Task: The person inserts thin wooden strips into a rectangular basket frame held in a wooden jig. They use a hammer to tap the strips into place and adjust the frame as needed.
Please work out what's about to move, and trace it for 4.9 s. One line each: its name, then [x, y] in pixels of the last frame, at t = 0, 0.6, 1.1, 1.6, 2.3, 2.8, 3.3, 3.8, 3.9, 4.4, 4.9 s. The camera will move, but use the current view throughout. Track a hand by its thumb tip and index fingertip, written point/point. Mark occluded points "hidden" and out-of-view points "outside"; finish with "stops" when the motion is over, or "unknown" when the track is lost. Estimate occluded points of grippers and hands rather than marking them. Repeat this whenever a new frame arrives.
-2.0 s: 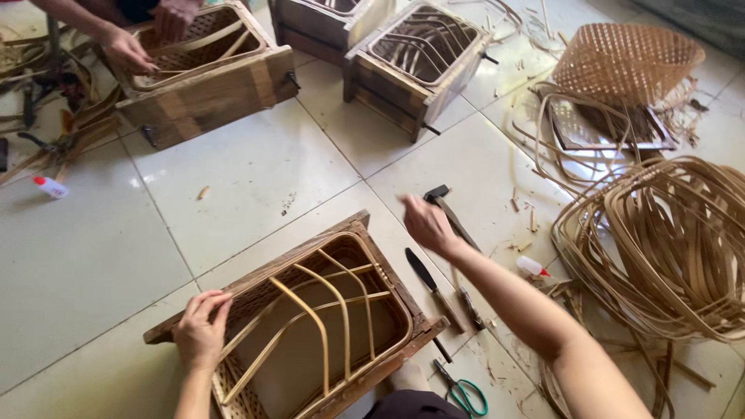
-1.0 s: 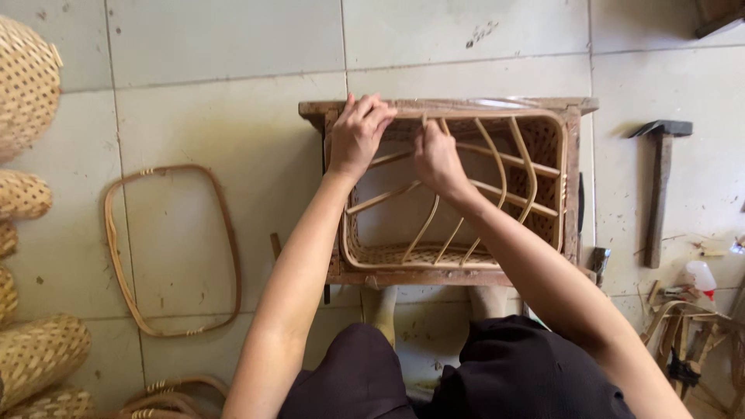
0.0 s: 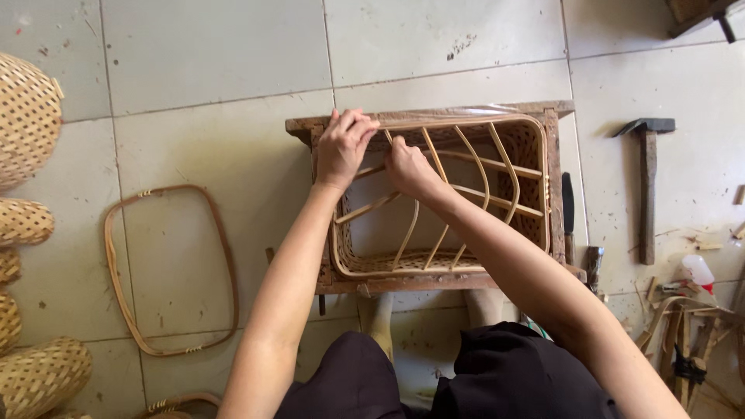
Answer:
hammer with wooden handle: [647, 184] [647, 184] [647, 184] [647, 184] [655, 168] [415, 140] [406, 152] [408, 147] [441, 123] [617, 166] [590, 191]
left hand: [373, 131]/[373, 126] [375, 129]/[373, 125] [369, 145]/[377, 137] [335, 159]/[288, 146] [329, 167]/[315, 154] [329, 167]/[318, 153] [332, 167]/[320, 155] [329, 162]/[344, 133] [328, 160]/[347, 133] [348, 155]/[372, 130] [359, 147]/[380, 128]
right hand: [388, 155]/[397, 154] [402, 179]/[402, 149] [550, 157]/[552, 141] [615, 201]/[618, 189] [639, 182]/[649, 178] [453, 186]/[441, 146] [443, 190]/[428, 151] [456, 193]/[443, 155] [484, 182]/[478, 146] [592, 197]/[598, 199] [577, 150]/[574, 143]

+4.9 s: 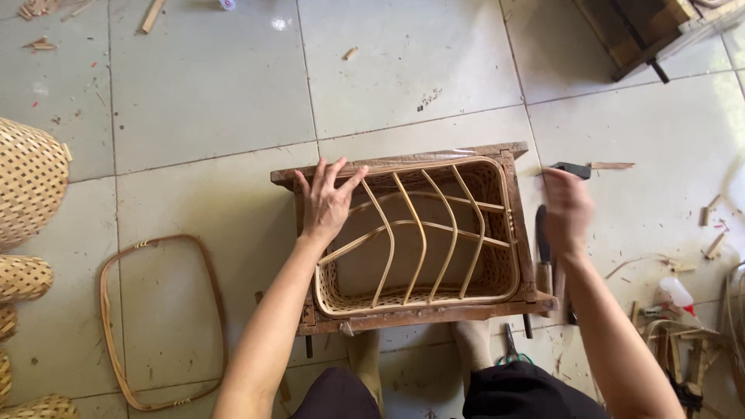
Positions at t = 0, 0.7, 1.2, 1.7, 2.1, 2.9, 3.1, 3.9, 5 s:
bunch of bent bamboo strips: [454, 230] [453, 247] [442, 265] [433, 253] [432, 245] [426, 240] [426, 230] [571, 225] [555, 253]
left hand: [346, 188]/[364, 170] [346, 179]/[364, 173] [349, 181]/[362, 175] [351, 179]/[360, 171] [352, 179]/[362, 169] [356, 178]/[361, 168] [353, 176]/[358, 168] [326, 189]/[327, 177] [332, 191]/[342, 192]
right hand: [546, 184]/[544, 178] [438, 183]/[451, 189] [416, 200]/[420, 193] [409, 201]/[415, 200] [404, 194]/[411, 197] [397, 184]/[403, 186] [385, 194]/[377, 197] [549, 165]/[546, 159] [400, 186]/[393, 197]

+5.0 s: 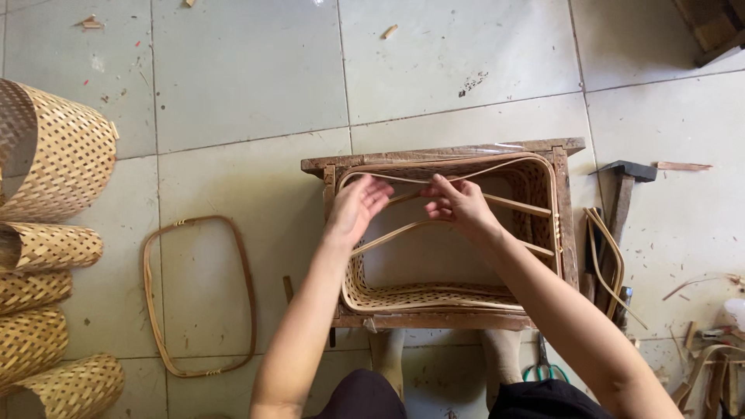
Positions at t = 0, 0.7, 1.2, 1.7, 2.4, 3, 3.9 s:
left hand: [366, 179]/[377, 180] [368, 173]/[383, 159] [385, 186]/[369, 158] [368, 183]/[360, 174] [372, 178]/[371, 144] [375, 176]/[369, 148] [381, 173]/[373, 146]

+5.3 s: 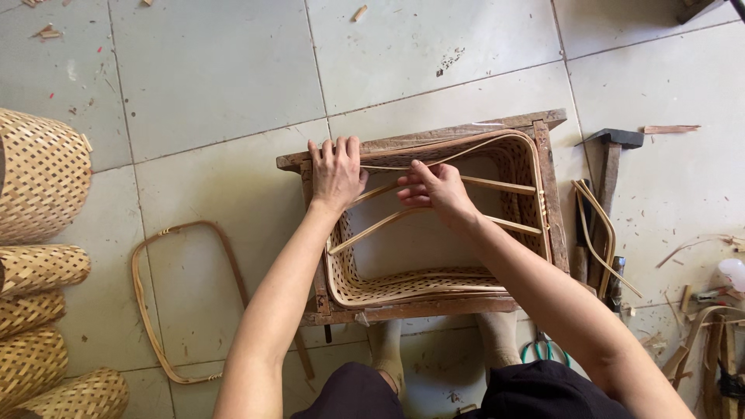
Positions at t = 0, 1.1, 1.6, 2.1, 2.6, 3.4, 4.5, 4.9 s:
left hand: [360, 170]/[352, 142] [365, 167]/[361, 139] [381, 165]/[373, 137] [383, 168]/[373, 138] [384, 167]/[372, 140] [382, 162]/[372, 137] [395, 162]/[382, 135] [340, 174]/[347, 153]

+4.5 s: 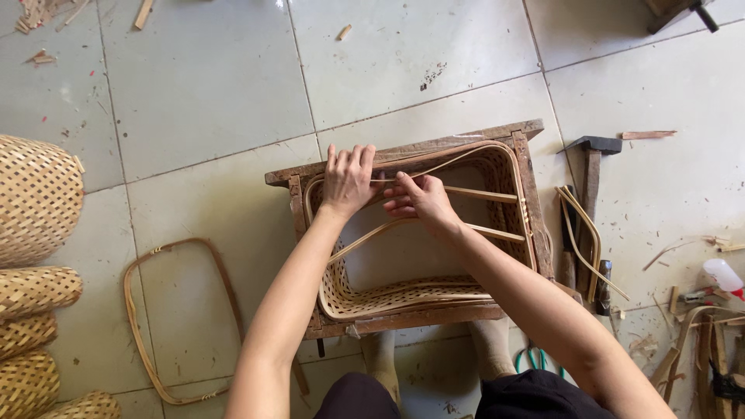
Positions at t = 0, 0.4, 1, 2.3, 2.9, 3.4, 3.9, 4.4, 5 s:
hammer with wooden handle: [590, 194] [590, 194] [590, 194] [645, 148] [466, 185] [561, 159] [611, 208] stops
left hand: [383, 172]/[369, 146] [329, 185]/[336, 165] [331, 189]/[353, 169] [373, 174]/[383, 169] [368, 179]/[382, 170] [375, 175]/[384, 165] [374, 172]/[385, 168] [383, 176]/[382, 176] [418, 175]/[413, 158]
right hand: [401, 173]/[394, 188] [402, 172]/[395, 186] [544, 155]/[532, 158] [620, 151]/[633, 152] [499, 181]/[503, 167] [581, 160]/[592, 155] [577, 152]/[598, 138] [428, 173]/[420, 147] [427, 169]/[421, 144]

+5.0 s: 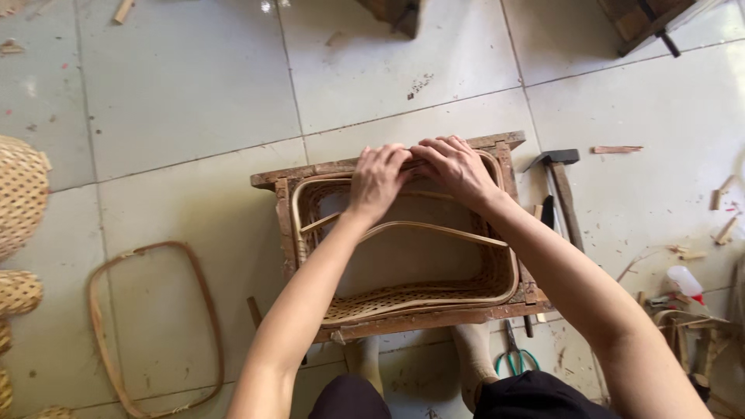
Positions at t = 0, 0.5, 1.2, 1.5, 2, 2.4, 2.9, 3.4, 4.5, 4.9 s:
rectangular bamboo rim hoop: [405, 240] [403, 242] [415, 232] [415, 232] [414, 232] [413, 233] [410, 230] [407, 230] [432, 231] [432, 231]
thin bent bamboo strip: hidden hidden [543, 250] [601, 253] [489, 236] [484, 236] [478, 231] [475, 234] [492, 220] [492, 220]
left hand: [409, 175]/[404, 158] [411, 180]/[409, 167] [422, 186]/[425, 174] [453, 328]/[444, 288] [452, 324]/[444, 295] [456, 321]/[441, 293] [412, 170]/[413, 167] [409, 162]/[405, 160] [408, 170]/[409, 160] [406, 166]/[407, 153]
right hand: [419, 168]/[413, 144] [539, 129]/[534, 119] [530, 229]/[533, 238] [587, 166]/[581, 172] [480, 155]/[473, 162] [463, 165]/[464, 173] [452, 165]/[459, 172] [453, 169]/[459, 175] [540, 245]/[548, 247] [571, 191]/[572, 187]

